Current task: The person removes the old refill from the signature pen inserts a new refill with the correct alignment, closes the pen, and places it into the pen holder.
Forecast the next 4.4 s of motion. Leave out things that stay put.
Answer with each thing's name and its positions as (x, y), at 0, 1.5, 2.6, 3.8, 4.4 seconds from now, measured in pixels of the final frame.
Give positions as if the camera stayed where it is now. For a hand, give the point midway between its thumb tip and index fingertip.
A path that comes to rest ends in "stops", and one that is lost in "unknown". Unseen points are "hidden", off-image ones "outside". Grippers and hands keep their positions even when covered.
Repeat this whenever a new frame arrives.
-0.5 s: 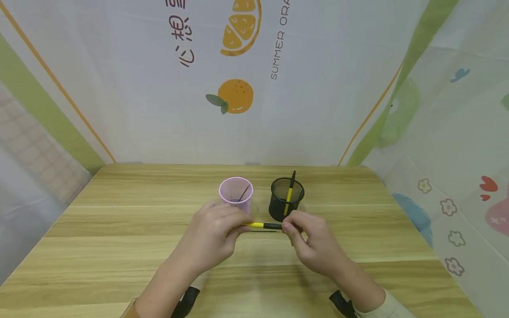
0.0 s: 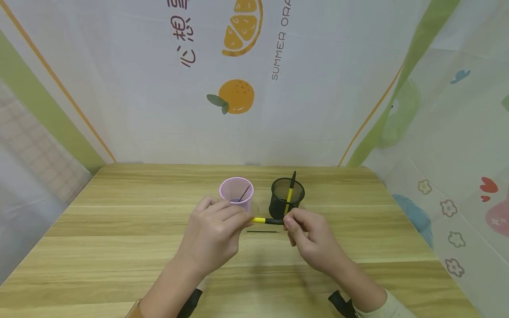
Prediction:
yellow and black pen: (263, 221) (281, 173) (283, 192) stops
yellow pen barrel with black clip: (289, 200) (289, 200) (289, 200) (291, 203) (290, 182)
black pen grip section: (293, 179) (293, 179) hidden (293, 186) (305, 162)
left hand: (248, 220) (243, 219) (245, 224) (244, 225) (236, 224)
right hand: (281, 228) (293, 157) (279, 180) (288, 180) (299, 162)

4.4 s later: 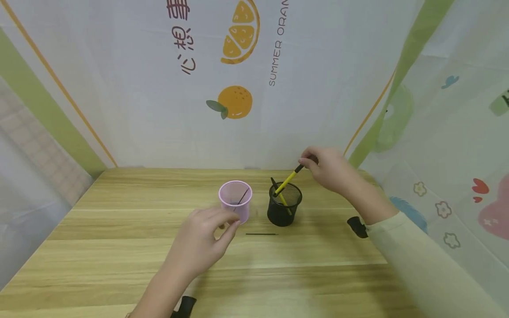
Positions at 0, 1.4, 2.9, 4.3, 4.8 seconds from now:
yellow pen barrel with black clip: (285, 183) (248, 228) (251, 228) stops
black pen grip section: (302, 165) (275, 228) (277, 232) stops
right hand: (296, 165) (278, 232) (281, 235) stops

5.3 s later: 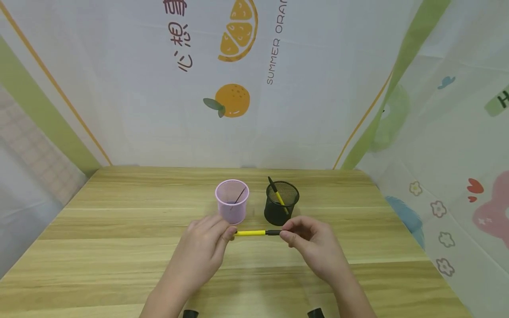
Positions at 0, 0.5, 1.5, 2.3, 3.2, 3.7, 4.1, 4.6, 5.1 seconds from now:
yellow pen barrel with black clip: (248, 233) (247, 234) (246, 238) (238, 236) (237, 239) (228, 253) (216, 264) (211, 265) (210, 266)
black pen grip section: (275, 232) (277, 236) (284, 250) (296, 246) (287, 230) (284, 229) (280, 231) stops
thin black pen refill: hidden hidden (266, 245) (272, 236) (266, 226) (265, 228) (261, 231) stops
left hand: (230, 235) (228, 237) (229, 236) (222, 235) (221, 238) (216, 256) (204, 268) (199, 272) (196, 271)
right hand: (278, 234) (272, 239) (266, 253) (276, 244) (270, 232) (268, 231) (266, 235) stops

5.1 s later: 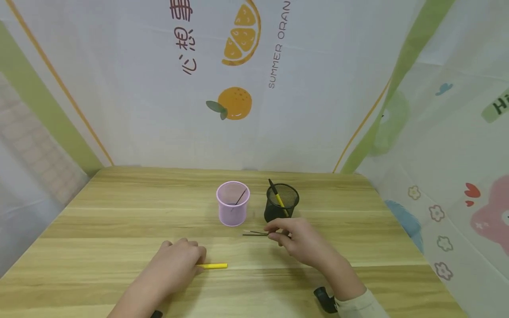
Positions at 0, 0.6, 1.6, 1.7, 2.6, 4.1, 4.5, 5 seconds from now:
black pen grip section: (282, 233) (284, 233) (280, 244) (280, 245) (285, 237) (294, 241) stops
thin black pen refill: (259, 232) (263, 230) (263, 241) (262, 241) (258, 234) (264, 242) (264, 241) (262, 246)
left hand: (196, 271) (194, 270) (252, 242) (251, 242) (237, 237) (249, 242) (245, 241) (240, 243)
right hand: (263, 236) (267, 235) (263, 246) (265, 246) (276, 240) (282, 242) stops

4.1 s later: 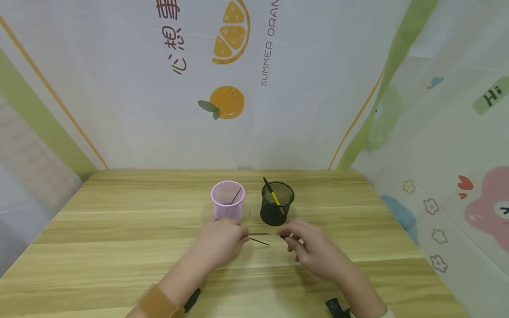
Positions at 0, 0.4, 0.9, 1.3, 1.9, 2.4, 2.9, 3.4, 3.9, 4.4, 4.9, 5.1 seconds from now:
thin black pen refill: (235, 196) (235, 196) (235, 196) (235, 196) (235, 196) (235, 196) (235, 196) hidden hidden hidden (239, 172) (240, 158)
left hand: (244, 241) (240, 240) (235, 242) (243, 244) (241, 239) (241, 240) (245, 234) (241, 196) (233, 192) (233, 194) (232, 181) (235, 166)

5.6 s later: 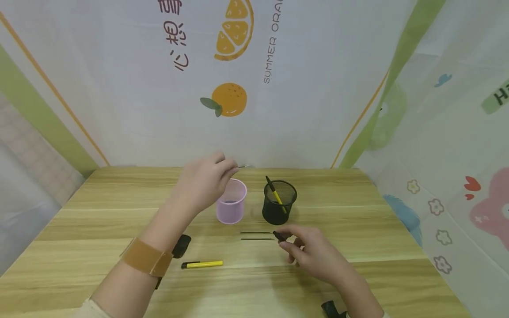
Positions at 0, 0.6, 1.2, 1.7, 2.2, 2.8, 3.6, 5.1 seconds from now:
yellow pen barrel with black clip: (203, 264) (203, 264) (203, 264) (203, 264) (203, 264) (203, 264) (214, 266) (221, 239)
black pen grip section: (282, 237) (274, 232) (274, 235) (271, 240) (269, 242) (271, 243) (281, 233) (274, 239)
thin black pen refill: (241, 166) (242, 223) (254, 233) (252, 239) (253, 240) (254, 241) (265, 227) (254, 235)
left hand: (233, 173) (235, 228) (243, 238) (251, 241) (261, 243) (260, 234) (207, 256) (218, 239)
right hand: (272, 242) (266, 237) (266, 240) (262, 245) (258, 248) (261, 247) (274, 237) (269, 243)

